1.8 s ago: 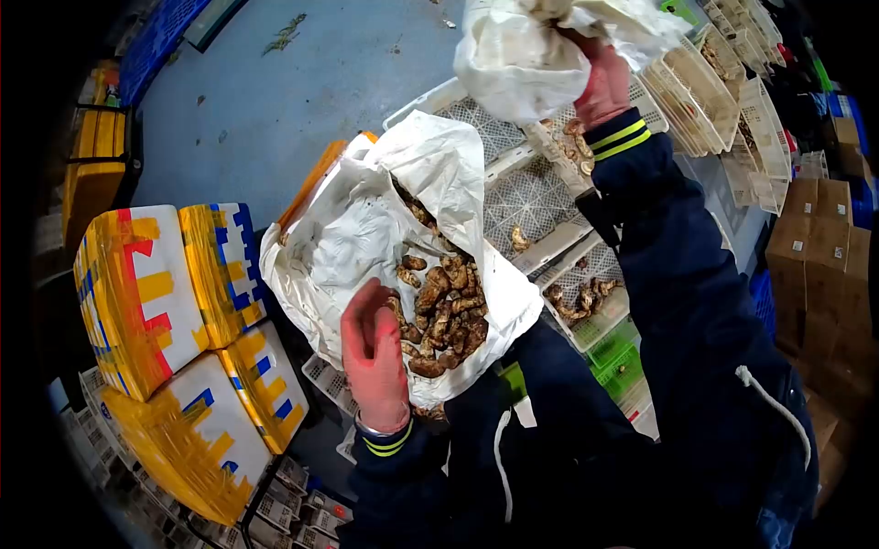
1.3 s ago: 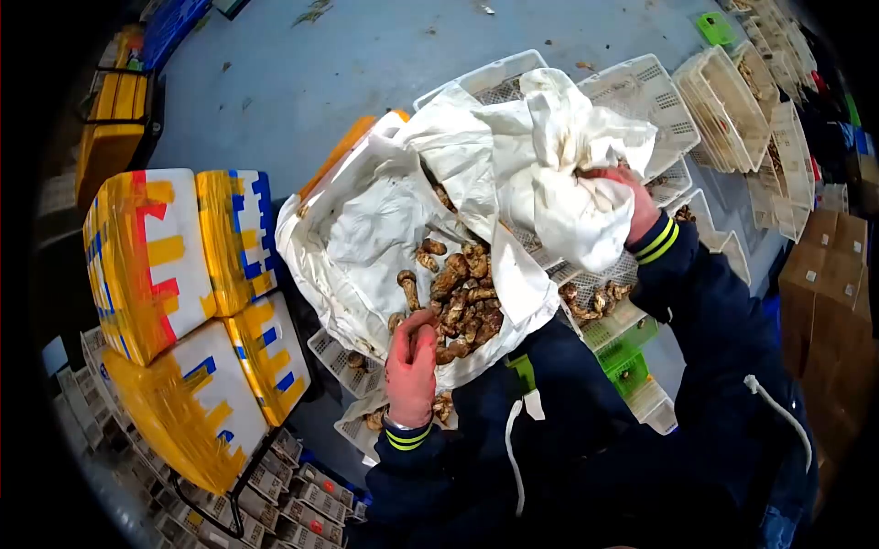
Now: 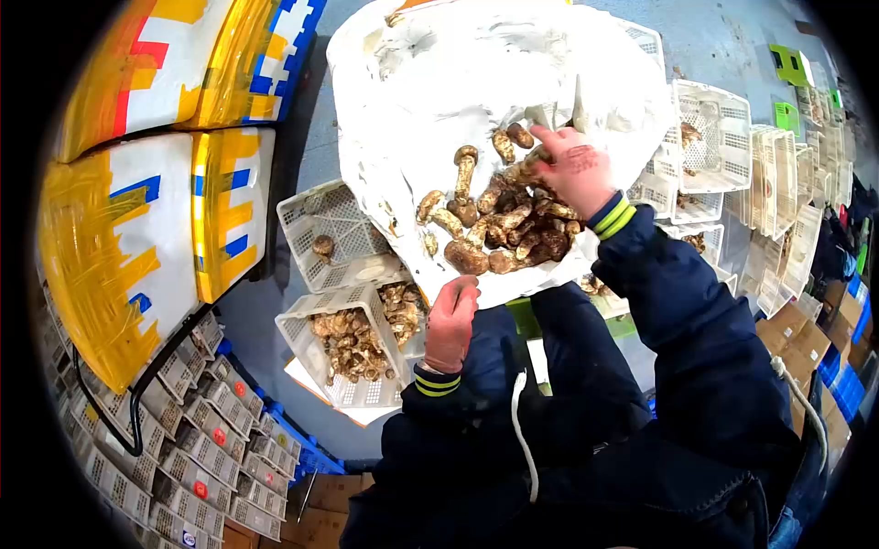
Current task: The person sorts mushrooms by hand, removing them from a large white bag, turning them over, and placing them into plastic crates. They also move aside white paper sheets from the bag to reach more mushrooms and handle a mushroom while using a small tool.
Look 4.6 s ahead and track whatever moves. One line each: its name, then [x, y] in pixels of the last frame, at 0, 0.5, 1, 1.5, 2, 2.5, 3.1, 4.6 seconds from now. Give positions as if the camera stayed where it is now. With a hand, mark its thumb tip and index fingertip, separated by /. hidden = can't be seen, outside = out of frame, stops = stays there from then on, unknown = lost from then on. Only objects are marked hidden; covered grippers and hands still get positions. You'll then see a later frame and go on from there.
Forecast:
thick-stemmed brown mushroom: [514, 180] [549, 210] [573, 268] [595, 423] [569, 404] [575, 387] [567, 386] [611, 362]
left hand: [470, 289]/[473, 277] [539, 227]/[540, 217] [521, 244]/[529, 226] [559, 337]/[573, 315] [544, 322]/[558, 305] [549, 305]/[560, 293] [535, 310]/[551, 299] [554, 324]/[558, 298]
right hand: [540, 160]/[536, 127] [566, 218]/[543, 216] [585, 254]/[573, 235] [591, 352]/[571, 334] [576, 335]/[575, 320] [556, 322]/[567, 312] [561, 316]/[561, 304] [562, 326]/[566, 300]

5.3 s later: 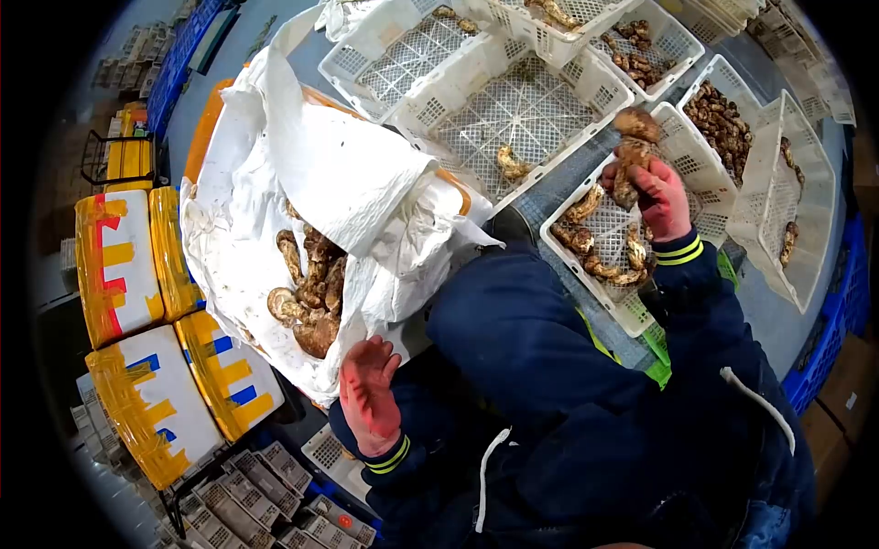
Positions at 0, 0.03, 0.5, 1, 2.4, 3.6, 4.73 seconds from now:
thick-stemmed brown mushroom: [632, 154] [625, 155] [522, 159] [511, 168] hidden hidden [510, 164]
wide-capped mushroom with curved stem: [286, 305] [286, 305] [286, 305] [286, 305] [272, 307] [281, 300] [333, 241]
left hand: [347, 369]/[360, 340] [348, 368]/[361, 339] [351, 362]/[366, 337] [346, 366]/[365, 344] [299, 410]/[303, 394] [291, 335]/[301, 287] [341, 253]/[390, 224]
right hand: [637, 162]/[619, 152] [629, 162]/[612, 153] [532, 156]/[514, 160] [507, 152]/[508, 162] [287, 314]/[293, 300] [321, 332]/[331, 327] [440, 306]/[408, 271]

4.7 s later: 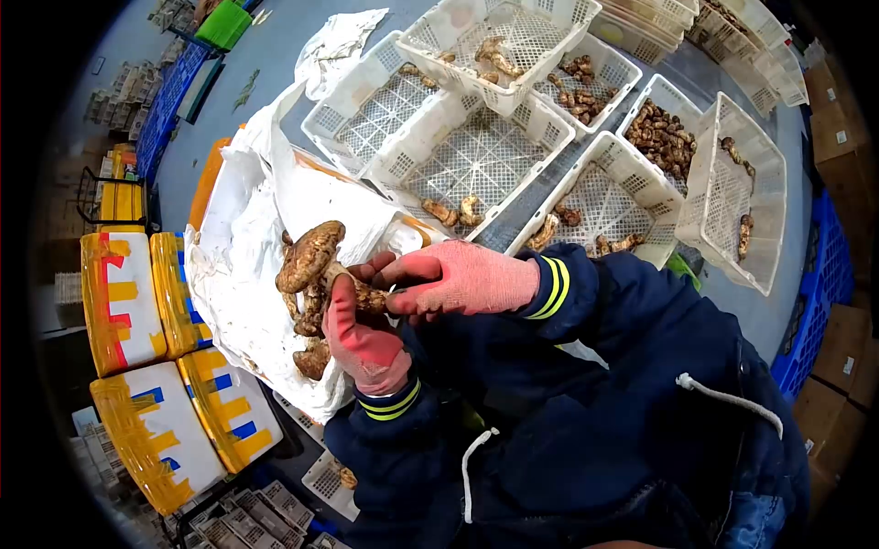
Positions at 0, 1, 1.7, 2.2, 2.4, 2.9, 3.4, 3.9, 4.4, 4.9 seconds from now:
wide-capped mushroom with curved stem: [330, 270] [510, 61] [480, 60] stops
round-capped brown mushroom: hidden hidden [304, 319] [271, 393] [282, 385] [285, 379] [279, 394] [294, 378] [313, 384] [325, 381]
left hand: [336, 277]/[368, 258] [290, 356]/[313, 333] [278, 404]/[276, 388] [265, 385]/[271, 362] [266, 391]/[274, 364] [276, 394]/[285, 350] [279, 398]/[284, 374] [280, 388]/[285, 354] [296, 375]/[306, 353] [302, 372]/[316, 360]
right hand: [400, 304]/[380, 287] [515, 66]/[512, 64] [309, 300]/[291, 302] [291, 398]/[250, 383] [313, 364]/[298, 344] [304, 392]/[297, 367] [313, 365]/[307, 348] [322, 390]/[309, 364] [328, 388]/[309, 377] [333, 374]/[323, 367]

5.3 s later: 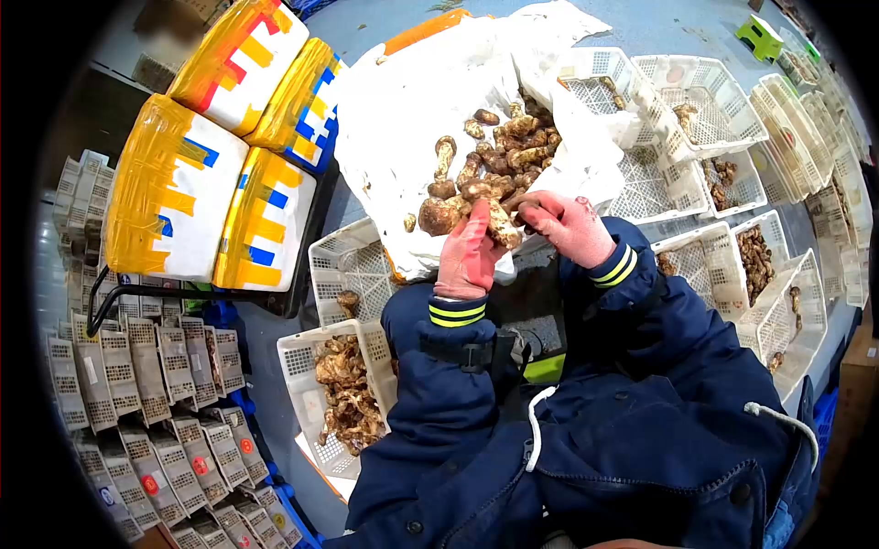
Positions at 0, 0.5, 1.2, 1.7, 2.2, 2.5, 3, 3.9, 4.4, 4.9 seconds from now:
round-capped brown mushroom: [492, 214] [488, 210] [483, 219] [485, 238] [488, 240] [505, 248] [442, 209] [634, 184] [725, 188] [743, 213]
left hand: [479, 204]/[490, 197] [493, 208]/[490, 193] [488, 225]/[486, 213] [481, 220]/[484, 213] [485, 225]/[487, 222] [495, 235]/[503, 225] [420, 209]/[441, 186] [498, 222]/[525, 214] stops
right hand: [528, 211]/[523, 203] [520, 229]/[518, 208] [509, 253]/[512, 240] [513, 242]/[505, 230] [516, 246]/[505, 230] [526, 274]/[520, 258] [529, 286]/[526, 272] [635, 211]/[621, 150] [734, 197]/[723, 158] [752, 212]/[741, 189]

